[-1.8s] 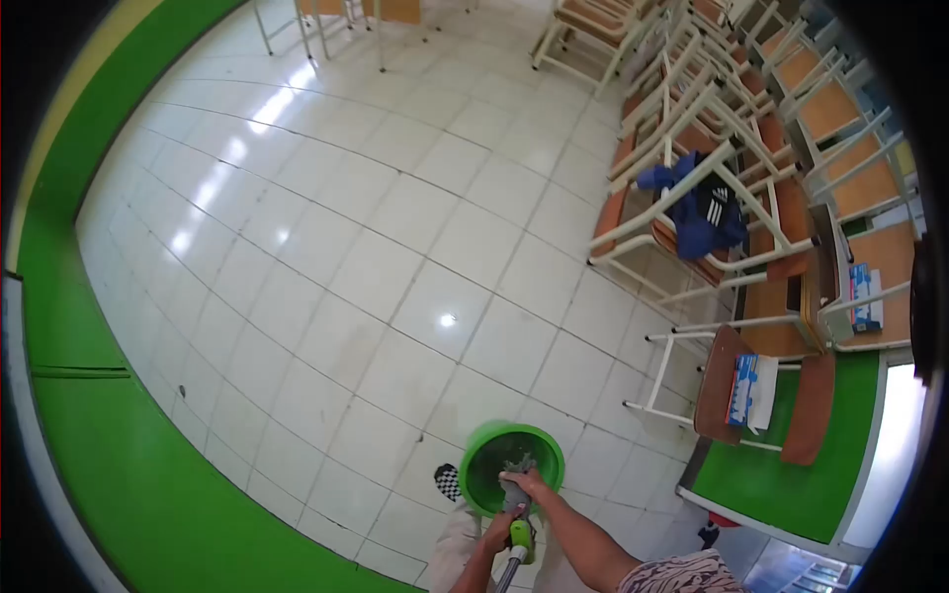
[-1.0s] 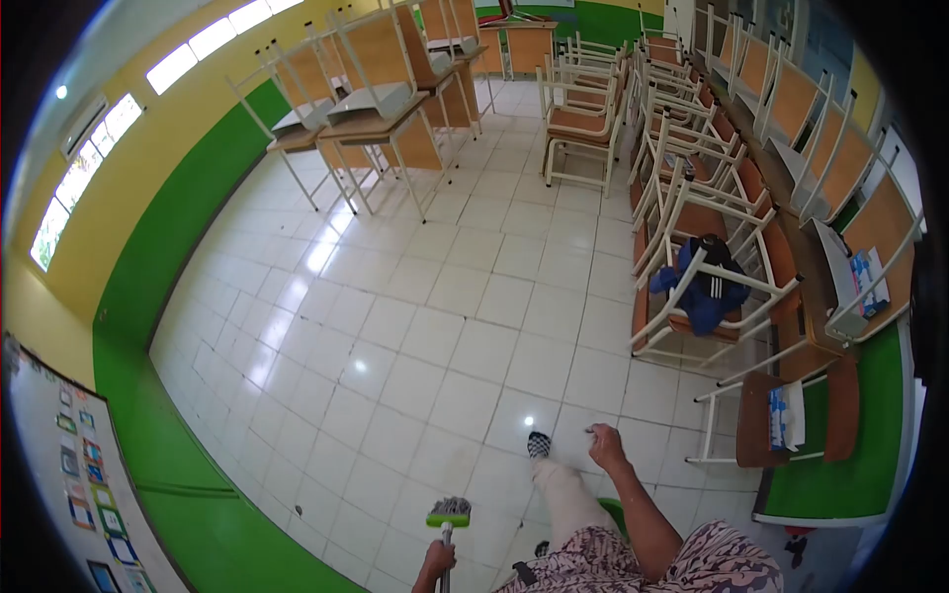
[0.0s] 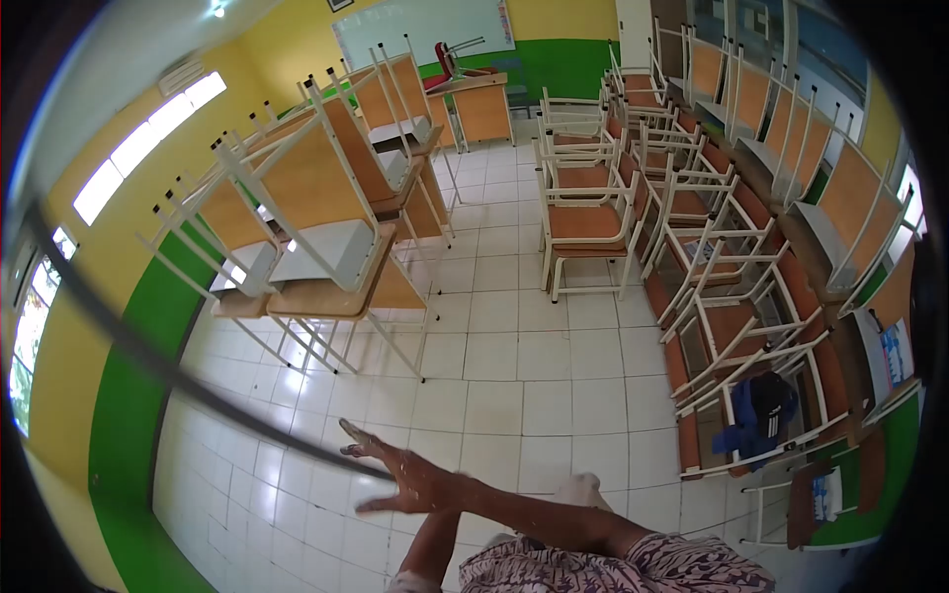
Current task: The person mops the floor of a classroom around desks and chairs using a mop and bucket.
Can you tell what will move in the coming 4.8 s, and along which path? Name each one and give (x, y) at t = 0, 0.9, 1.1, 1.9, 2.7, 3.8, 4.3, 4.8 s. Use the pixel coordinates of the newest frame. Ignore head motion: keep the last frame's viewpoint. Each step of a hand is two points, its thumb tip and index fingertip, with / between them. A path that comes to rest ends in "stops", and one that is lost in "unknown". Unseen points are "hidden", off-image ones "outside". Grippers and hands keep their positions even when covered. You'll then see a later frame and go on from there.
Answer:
string mop with gray handle and green clamp: (245, 420) (407, 135) (418, 120) (478, 89) (505, 98) (527, 85) (528, 80) (530, 75)
left hand: (465, 498)/(458, 495) (357, 96)/(364, 93) (361, 75)/(365, 69) (456, 60)/(455, 67) (485, 85)/(485, 87) (522, 68)/(522, 71) unknown
right hand: (360, 504)/(348, 423) (416, 165)/(421, 165) (428, 160)/(429, 159) (476, 110)/(480, 113) (506, 109)/(508, 110) (522, 97)/(524, 98) unknown

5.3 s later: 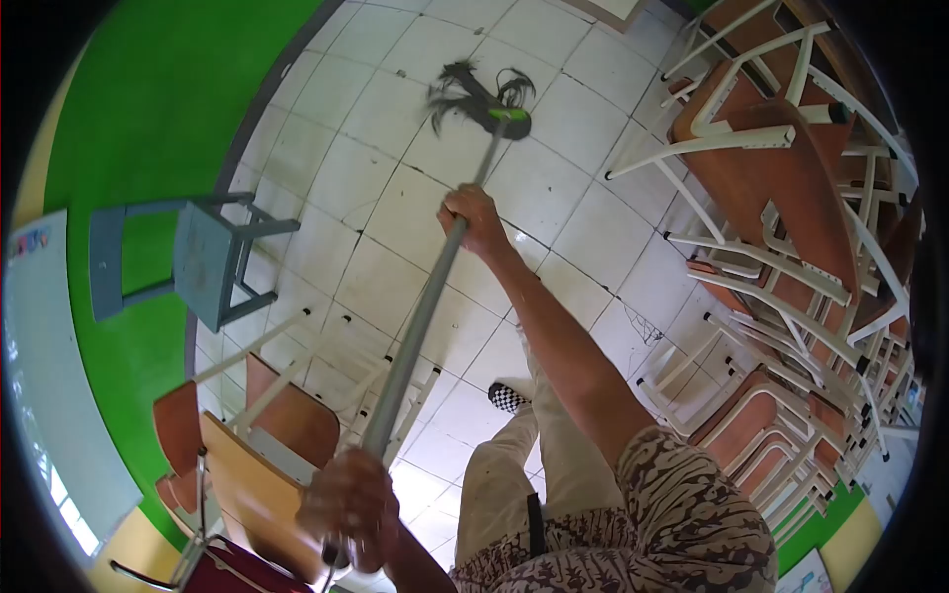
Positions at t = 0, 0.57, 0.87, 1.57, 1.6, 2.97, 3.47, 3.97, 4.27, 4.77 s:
string mop with gray handle and green clamp: (452, 245) (515, 228) (387, 49) (213, 54) (213, 57) outside (423, 53) (473, 149) (332, 62) (185, 114)
left hand: (374, 544)/(378, 531) (147, 433)/(181, 459) (298, 161)/(276, 162) unknown
right hand: (446, 218)/(462, 222) (525, 236)/(524, 245) (378, 80)/(393, 75) (262, 92)/(269, 88) (256, 87)/(263, 83) (449, 27)/(457, 25) unknown

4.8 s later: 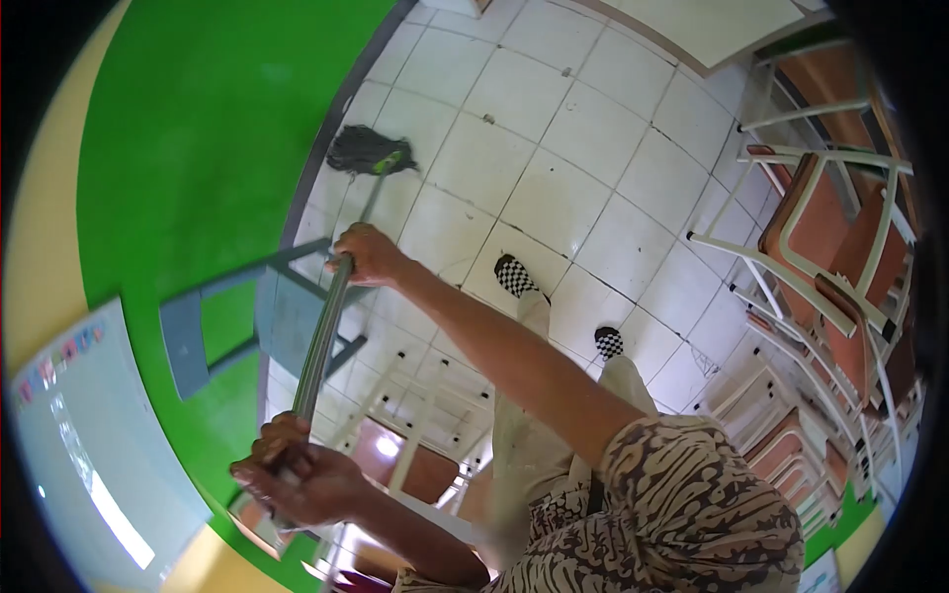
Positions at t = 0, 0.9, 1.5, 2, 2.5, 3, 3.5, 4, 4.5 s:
string mop with gray handle and green clamp: (338, 288) (462, 523) (487, 549) (566, 569) (628, 556) (694, 509) (652, 561) outside (658, 561)
left hand: (227, 481)/(274, 468) outside outside outside outside (634, 582)/(634, 578) outside outside outside
right hand: (329, 274)/(347, 264) (450, 464)/(460, 461) (473, 498)/(481, 497) (561, 522)/(569, 525) (601, 512)/(608, 511) (691, 470)/(695, 474) (644, 512)/(645, 516) (574, 563)/(578, 565) (664, 529)/(665, 532)

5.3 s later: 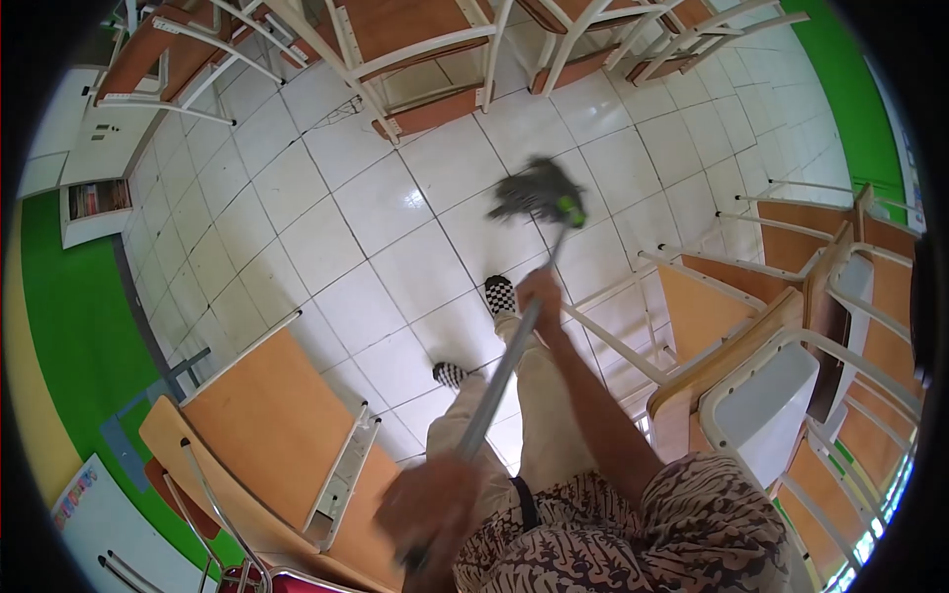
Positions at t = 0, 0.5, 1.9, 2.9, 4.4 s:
string mop with gray handle and green clamp: (525, 325) (381, 460) (406, 563) outside (484, 592)
left hand: (446, 498)/(436, 498) (296, 592)/outside outside outside outside
right hand: (530, 285)/(525, 299) (390, 423)/(395, 423) (397, 524)/(402, 523) (467, 570)/(469, 566) (478, 561)/(480, 560)

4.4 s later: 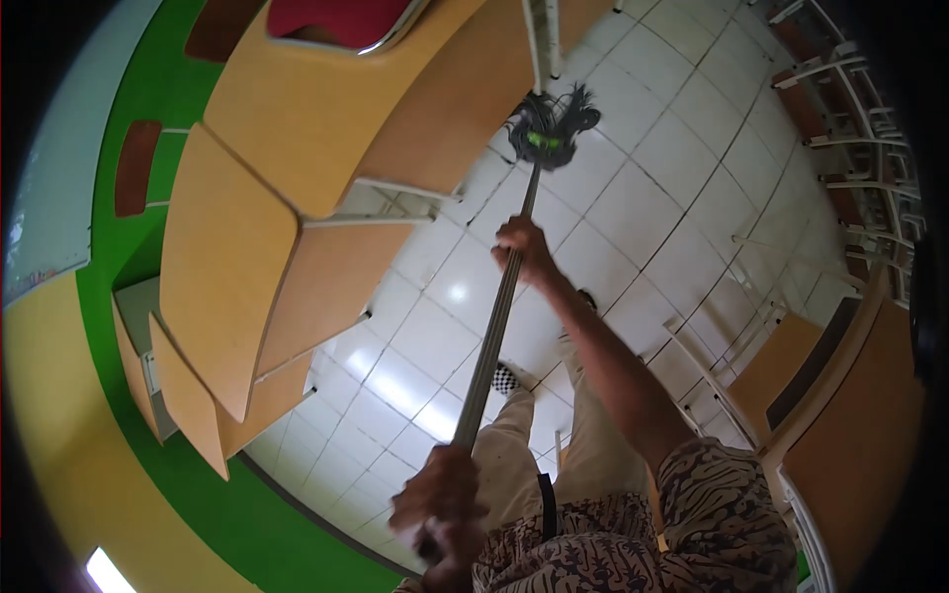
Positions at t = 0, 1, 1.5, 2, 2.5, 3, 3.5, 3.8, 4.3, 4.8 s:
string mop with gray handle and green clamp: (510, 276) (492, 379) (365, 482) (534, 425) (748, 296) (797, 266) (730, 245) (734, 212) (730, 323) (665, 329)
left hand: (460, 517)/(471, 517) (430, 499)/(427, 501) outside unknown
right hand: (497, 257)/(510, 256) (503, 333)/(512, 338) (380, 452)/(386, 452) unknown

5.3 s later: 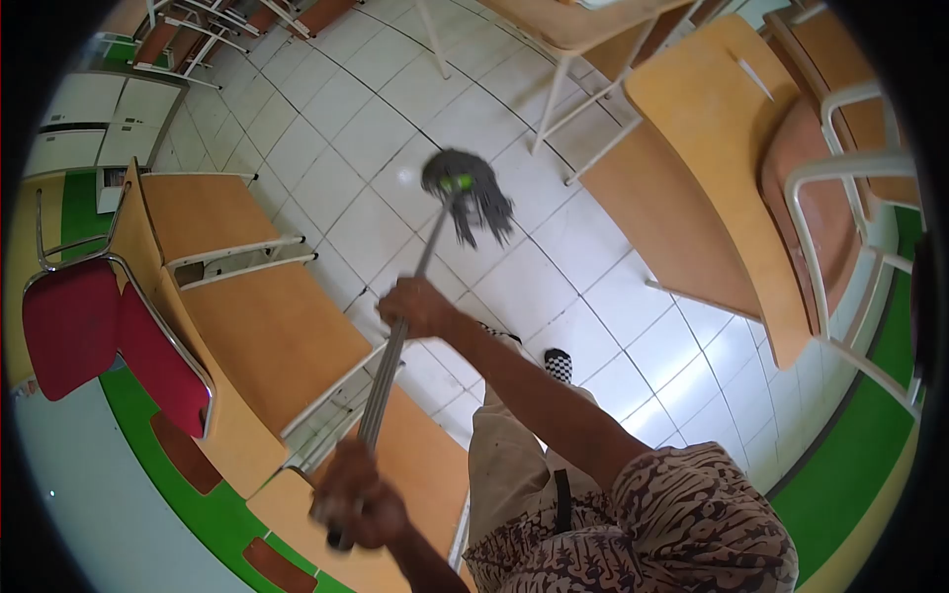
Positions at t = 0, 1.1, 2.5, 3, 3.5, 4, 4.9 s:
string mop with gray handle and green clamp: (394, 342) (599, 470) outside (608, 566) (715, 531) (639, 587) (800, 416)
left hand: (338, 500)/(367, 493) outside/(578, 586) outside outside (703, 575)/(700, 575) outside (802, 469)/(801, 470)
right hand: (393, 327)/(396, 321) (574, 407)/(583, 414) outside/(609, 592) (581, 539)/(590, 538) (720, 492)/(716, 497) (613, 565)/(619, 562) (784, 379)/(791, 377)

